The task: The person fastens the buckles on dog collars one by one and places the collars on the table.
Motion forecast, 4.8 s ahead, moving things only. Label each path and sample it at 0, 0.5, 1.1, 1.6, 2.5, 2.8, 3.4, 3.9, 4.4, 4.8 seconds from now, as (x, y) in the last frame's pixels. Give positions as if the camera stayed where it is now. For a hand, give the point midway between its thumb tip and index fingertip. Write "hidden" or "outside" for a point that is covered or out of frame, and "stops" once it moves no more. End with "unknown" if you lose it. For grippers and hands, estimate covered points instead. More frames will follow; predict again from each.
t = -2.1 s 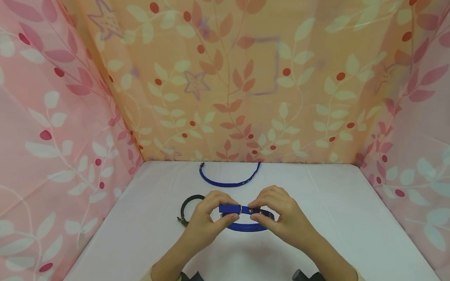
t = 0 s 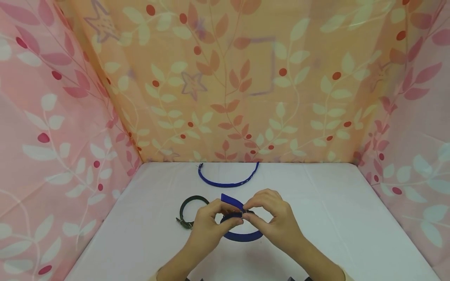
left hand: (240, 217) (235, 209) (236, 211) (235, 212) (233, 213) (232, 212) (217, 200) (234, 209) stops
right hand: (243, 213) (246, 205) (251, 210) (257, 215) (240, 214) (242, 213) (247, 213) (251, 208) (248, 208) (245, 210)

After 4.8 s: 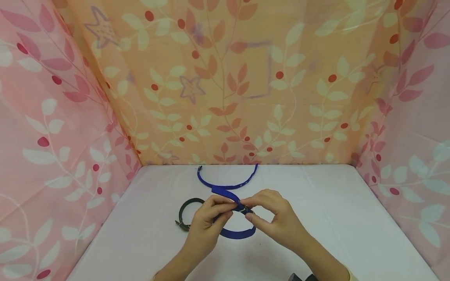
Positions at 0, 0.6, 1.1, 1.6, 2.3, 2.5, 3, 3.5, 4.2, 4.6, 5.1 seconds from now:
blue dog collar with metal buckle: (236, 219) (240, 223) (238, 221) (235, 221) (232, 224) (234, 226) (236, 228) (233, 215) (235, 206) (237, 202) (240, 204)
left hand: (233, 211) (241, 218) (234, 212) (235, 215) (234, 216) (236, 218) (238, 221) (229, 210) (218, 203) (218, 201) (219, 196)
right hand: (243, 211) (246, 209) (246, 211) (243, 212) (248, 217) (249, 220) (247, 223) (246, 216) (253, 208) (255, 205) (256, 216)

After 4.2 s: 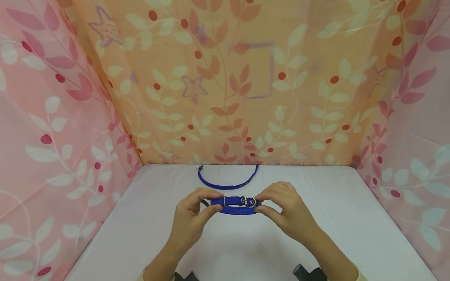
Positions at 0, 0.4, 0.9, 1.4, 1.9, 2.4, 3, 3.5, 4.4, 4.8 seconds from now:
blue dog collar with metal buckle: (236, 205) (238, 201) (241, 203) (243, 206) (241, 200) (240, 197) (238, 196) (239, 201) (242, 209) (242, 211)
left hand: (219, 203) (219, 201) (220, 196) (223, 208) (221, 202) (221, 199) (221, 200) (224, 204) (227, 213) (227, 215)
right hand: (254, 208) (256, 205) (256, 216) (258, 208) (256, 199) (257, 196) (252, 197) (252, 201) (254, 211) (254, 213)

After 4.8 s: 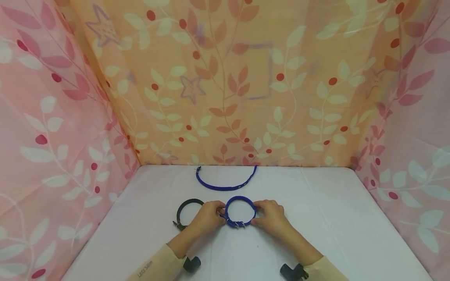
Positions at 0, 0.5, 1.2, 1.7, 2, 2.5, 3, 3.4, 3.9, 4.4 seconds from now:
blue dog collar with metal buckle: (226, 184) (226, 184) (226, 184) (226, 184) (225, 185) (225, 185) (224, 185) (224, 183) (227, 186) (234, 194)
left hand: (225, 216) (224, 216) (201, 185) (201, 170) (198, 172) (198, 178) (195, 177) (197, 167) (199, 167) (203, 172)
right hand: (252, 214) (252, 213) (253, 180) (254, 169) (255, 172) (251, 178) (252, 176) (251, 170) (255, 166) (263, 176)

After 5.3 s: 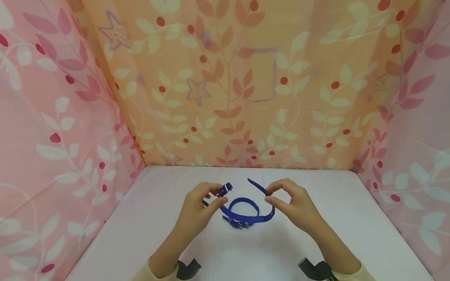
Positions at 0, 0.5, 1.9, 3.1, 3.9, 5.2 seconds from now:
blue dog collar with metal buckle: (247, 212) (250, 214) (245, 218) (246, 215) (249, 218) (250, 225)
left hand: (225, 195) (228, 198) (225, 197) (231, 205) (239, 215) (240, 217)
right hand: (267, 197) (265, 201) (260, 207) (255, 213) (252, 217) (247, 220)

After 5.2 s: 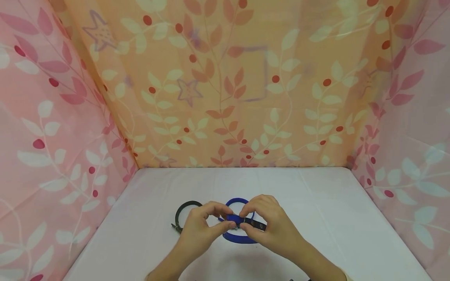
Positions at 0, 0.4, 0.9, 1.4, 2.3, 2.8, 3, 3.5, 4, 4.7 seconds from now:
blue dog collar with metal buckle: (243, 228) (247, 220) (241, 226) (246, 227) (237, 226) (233, 225) (232, 226) (230, 229) (232, 231) (236, 227)
left hand: (233, 219) (217, 205) (225, 210) (237, 215) (236, 217) (234, 215) (233, 214) (234, 218) stops
right hand: (240, 223) (247, 216) (240, 221) (243, 218) (251, 206) (254, 208) (254, 210) (252, 217) (248, 219) (241, 216)

